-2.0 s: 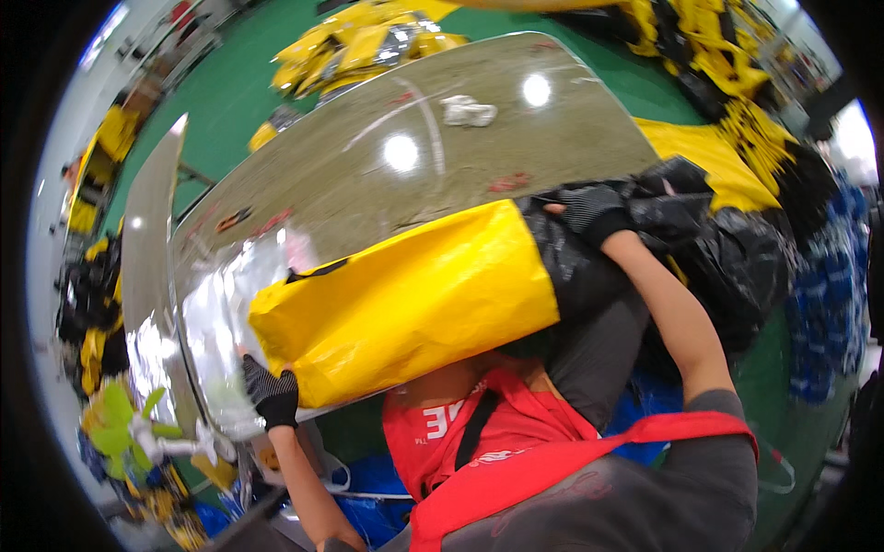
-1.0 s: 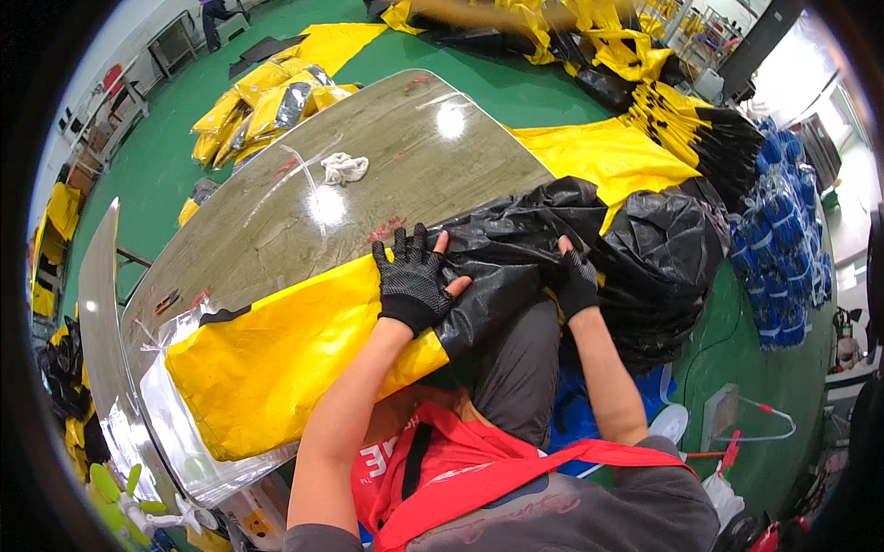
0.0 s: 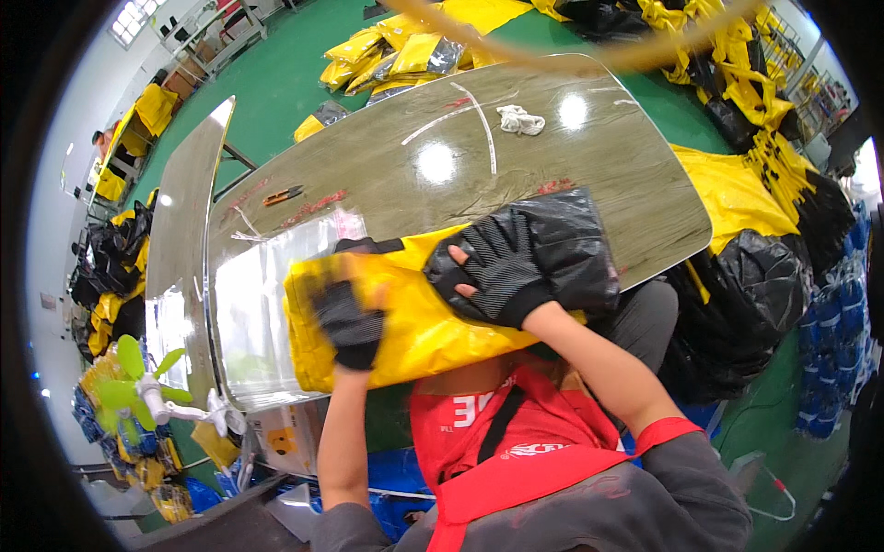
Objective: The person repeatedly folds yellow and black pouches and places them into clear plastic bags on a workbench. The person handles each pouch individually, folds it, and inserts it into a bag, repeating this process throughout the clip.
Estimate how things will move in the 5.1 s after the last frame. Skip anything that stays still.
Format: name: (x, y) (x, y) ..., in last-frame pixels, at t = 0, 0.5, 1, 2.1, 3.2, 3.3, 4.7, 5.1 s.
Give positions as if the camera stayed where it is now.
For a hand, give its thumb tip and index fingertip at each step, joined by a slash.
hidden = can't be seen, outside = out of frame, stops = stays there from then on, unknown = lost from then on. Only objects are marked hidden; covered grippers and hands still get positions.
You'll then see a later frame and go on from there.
yellow and black pouch: (442, 297) (443, 307) (526, 269) (557, 321) (531, 296) (528, 299) (472, 381) (473, 382)
clear plastic bag: (260, 315) (260, 315) (260, 315) (260, 315) (295, 315) (295, 318) (405, 263) (432, 254)
left hand: (389, 304)/(363, 278) (281, 366)/(304, 349) (537, 234)/(509, 191) (560, 230)/(577, 231) (402, 320)/(394, 295) (406, 320)/(399, 295) (430, 363)/(420, 326) (427, 369)/(417, 332)
right hand: (465, 288)/(462, 245) (443, 294)/(433, 263) (449, 294)/(446, 266) (625, 301)/(614, 287) (598, 298)/(580, 280) (593, 296)/(575, 278) (507, 259)/(508, 261) (514, 298)/(516, 290)

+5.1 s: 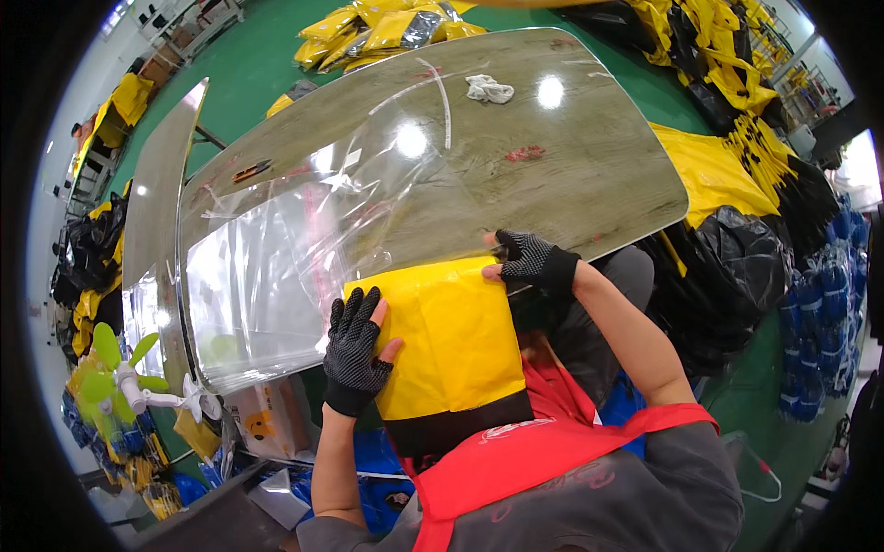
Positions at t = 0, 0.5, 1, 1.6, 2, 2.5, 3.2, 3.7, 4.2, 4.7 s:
yellow and black pouch: (442, 352) (443, 352) (474, 347) (499, 345) (488, 353) (490, 350) (494, 352) (511, 243) (533, 205) (501, 188)
clear plastic bag: (394, 214) (411, 219) (455, 260) (484, 268) (494, 283) (478, 293) (498, 317) (688, 301) (680, 220) (624, 206)
left hand: (394, 339)/(383, 300) (383, 346)/(375, 319) (420, 366)/(417, 335) (448, 382)/(441, 355) (446, 386)/(430, 350) (395, 349)/(418, 351) (455, 427)/(460, 396) (512, 283)/(522, 212) (356, 305)/(387, 176) (249, 206)/(304, 158)
right hand: (483, 265)/(485, 258) (520, 315)/(522, 303) (524, 355)/(518, 330) (582, 324)/(559, 323) (556, 320)/(542, 303) (549, 308)/(535, 300) (551, 421)/(553, 378) (537, 306)/(534, 245) (619, 191)/(608, 166) (652, 151)/(619, 139)

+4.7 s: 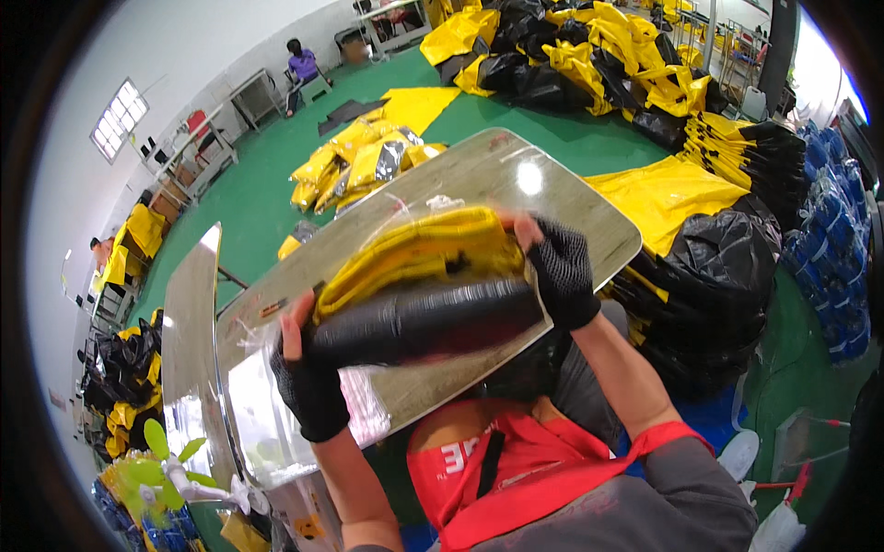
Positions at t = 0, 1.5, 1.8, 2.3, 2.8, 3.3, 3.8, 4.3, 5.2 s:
yellow and black pouch: (421, 290) (448, 321) (444, 362) (472, 411) (464, 404) (457, 395) (447, 382) (447, 402) (477, 366)
clear plastic bag: (421, 283) (439, 301) (433, 338) (468, 387) (457, 380) (449, 372) (439, 362) (436, 385) (469, 357)
left hand: (280, 323)/(308, 294) (283, 310)/(332, 275) (289, 370)/(331, 375) (389, 322)/(397, 329) (367, 301)/(381, 302) (348, 316)/(362, 313) (331, 336)/(341, 333) (311, 367)/(319, 359) (357, 335)/(368, 337)
right hand: (518, 226)/(502, 226) (533, 157)/(510, 185) (572, 185)/(536, 210) (426, 360)/(424, 330) (388, 303)/(390, 300) (508, 166)/(501, 169) (486, 254)/(468, 265) (466, 286)/(465, 259) (461, 230)/(469, 233)

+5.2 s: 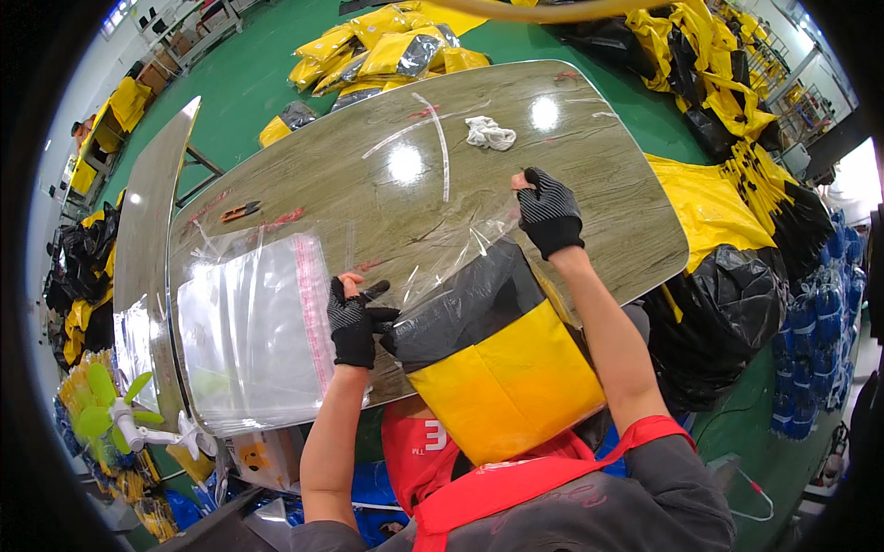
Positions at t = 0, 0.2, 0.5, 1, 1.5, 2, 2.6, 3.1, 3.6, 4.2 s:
yellow and black pouch: (490, 352) (503, 342) (531, 344) (534, 432) (443, 431) (456, 399) (450, 393) (471, 393) (492, 396) (578, 4)
clear plastic bag: (483, 338) (496, 328) (525, 328) (539, 405) (435, 407) (452, 368) (447, 365) (469, 387) (491, 389) (578, 4)
left hand: (344, 276)/(357, 279) (328, 260)/(346, 261) (295, 313)/(320, 300) (160, 497)/(188, 462) (271, 313)/(261, 280) (495, 343)/(494, 308) (329, 258)/(342, 256) (332, 383)/(352, 378) (390, 372)/(394, 342) (697, 449)/(678, 446)
right hand: (517, 177)/(520, 180) (581, 179)/(576, 181) (718, 227)/(696, 232) (833, 347)/(829, 331) (564, 267)/(550, 273) (526, 223)/(517, 234) (545, 216)/(513, 220) (567, 371)/(549, 355) (574, 359)/(574, 330) (687, 240)/(686, 241)

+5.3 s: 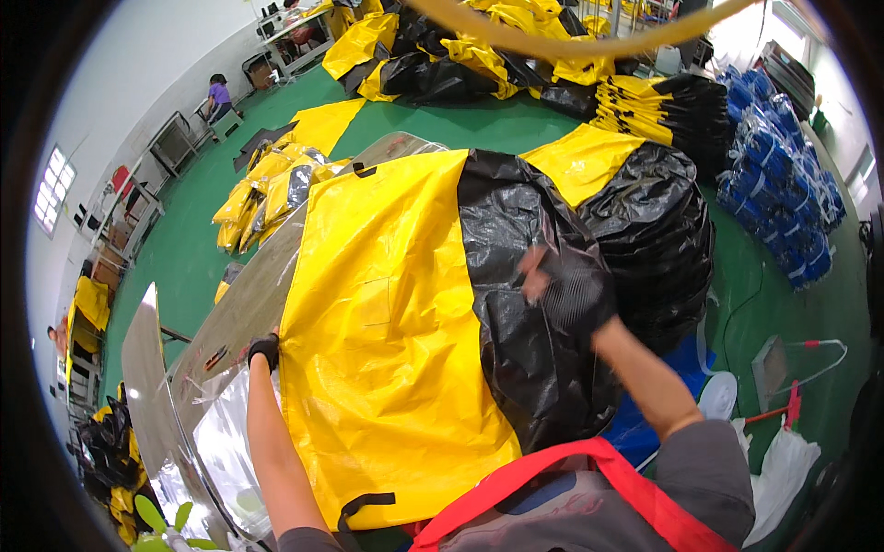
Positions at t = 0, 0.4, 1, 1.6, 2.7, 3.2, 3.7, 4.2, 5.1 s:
yellow and black pouch: (442, 324) (433, 325) (364, 338) (378, 320) (381, 375) (400, 368) (406, 353) (430, 355) (374, 362)
left hand: (278, 322)/(270, 342) (282, 311)/(289, 310) (211, 412)/(203, 407) (379, 368)/(360, 334) (369, 358)/(356, 330) (219, 407)/(214, 390) (371, 456)/(339, 413) (452, 363)/(441, 322) (284, 489)/(277, 486)
right hand: (525, 297)/(528, 282) (570, 225)/(575, 225) (434, 269)/(420, 245) (546, 209)/(541, 182) (485, 371)/(451, 382) (529, 371)/(503, 366) (467, 243)/(456, 206) (536, 378)/(516, 357) (416, 285)/(423, 278)

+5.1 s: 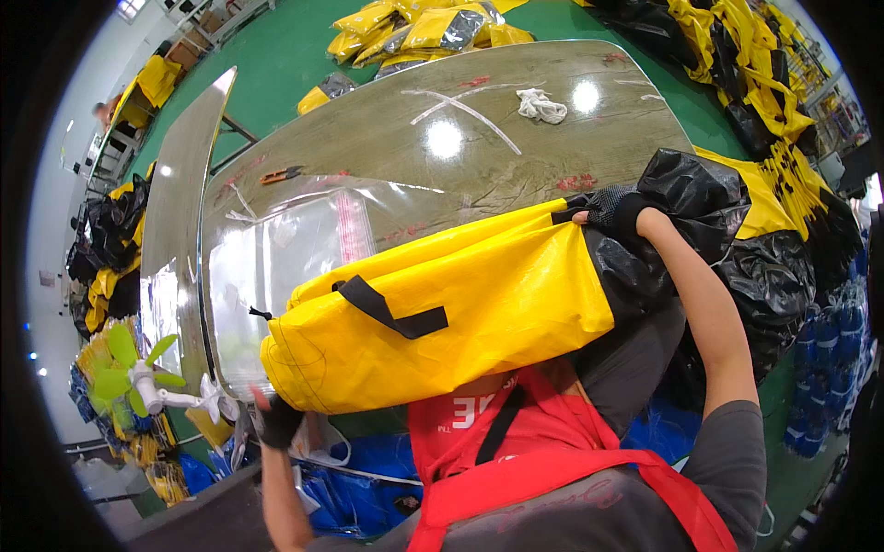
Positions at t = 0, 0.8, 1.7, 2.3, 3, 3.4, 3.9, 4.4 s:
yellow and black pouch: (504, 290) (557, 279) (559, 269) (475, 289) (458, 296) (551, 275) (570, 278) (586, 324)
left hand: (302, 376)/(291, 364) (525, 326)/(524, 267) (626, 284)/(615, 228) (473, 292)/(472, 250) (299, 336)/(301, 295) (609, 277)/(610, 244) (596, 265)/(622, 236) (558, 225)/(585, 229)
right hand: (574, 219)/(577, 212) (690, 263)/(699, 212) (713, 256)/(712, 248) (566, 335)/(557, 297) (450, 299)/(450, 264) (480, 329)/(476, 299) (584, 307)/(609, 254) (644, 298)/(640, 280)

